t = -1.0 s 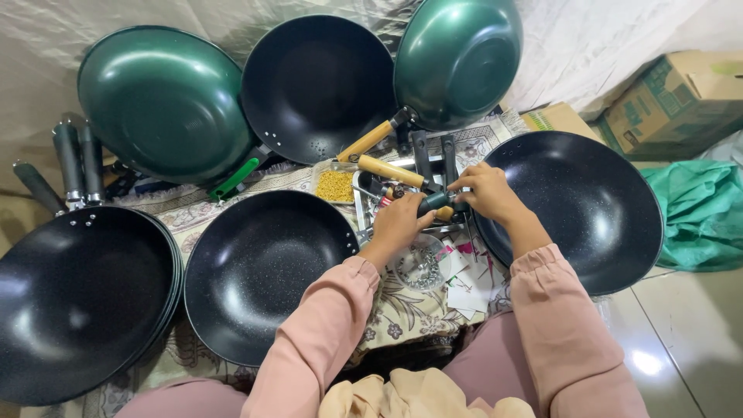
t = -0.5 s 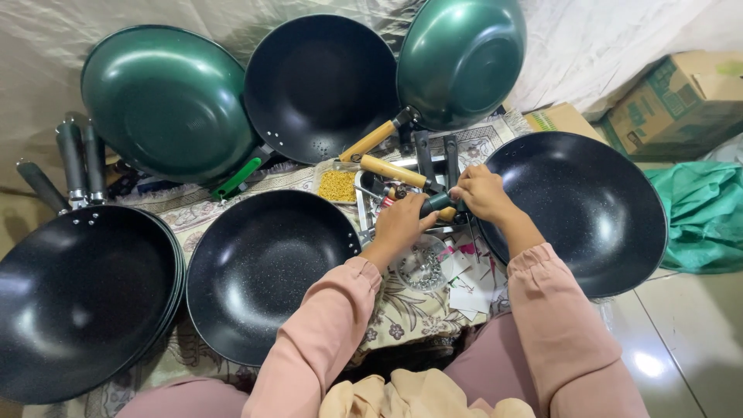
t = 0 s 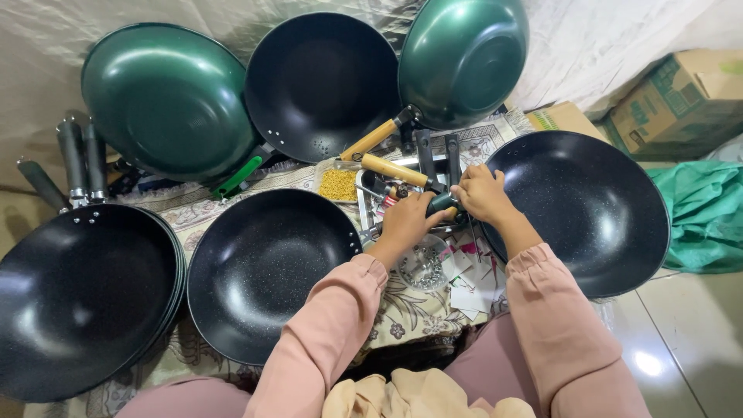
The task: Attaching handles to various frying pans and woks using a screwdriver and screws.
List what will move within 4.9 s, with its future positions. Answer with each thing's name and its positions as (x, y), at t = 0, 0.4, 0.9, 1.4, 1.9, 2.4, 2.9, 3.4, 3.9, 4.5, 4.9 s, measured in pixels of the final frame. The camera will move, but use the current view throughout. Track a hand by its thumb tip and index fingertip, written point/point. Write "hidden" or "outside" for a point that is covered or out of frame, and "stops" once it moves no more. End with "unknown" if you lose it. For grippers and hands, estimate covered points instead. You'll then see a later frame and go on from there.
right hand: (452, 189)/(463, 201) (461, 204)/(456, 188) (452, 190)/(452, 188) (454, 186)/(455, 183) (458, 189)/(453, 186) (459, 204)/(454, 193) (451, 194)/(454, 193) (456, 186)/(454, 184) (458, 207)/(452, 191) (451, 195)/(451, 195) (454, 206)/(452, 196)

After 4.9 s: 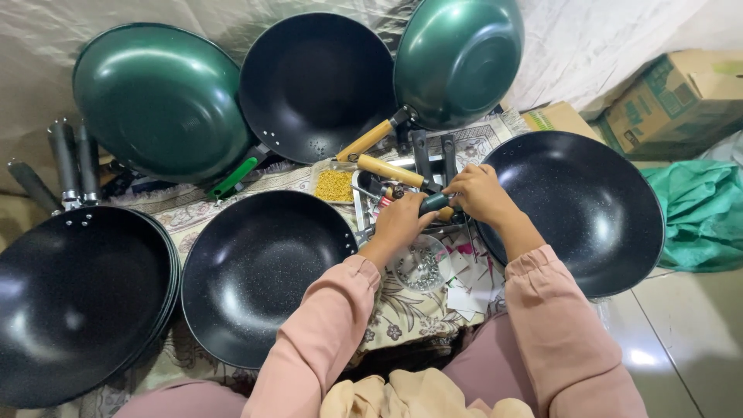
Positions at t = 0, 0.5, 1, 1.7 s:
right hand: (450, 205)/(448, 196) (448, 197)/(451, 198) (447, 192)/(453, 197) (445, 189)/(454, 196)

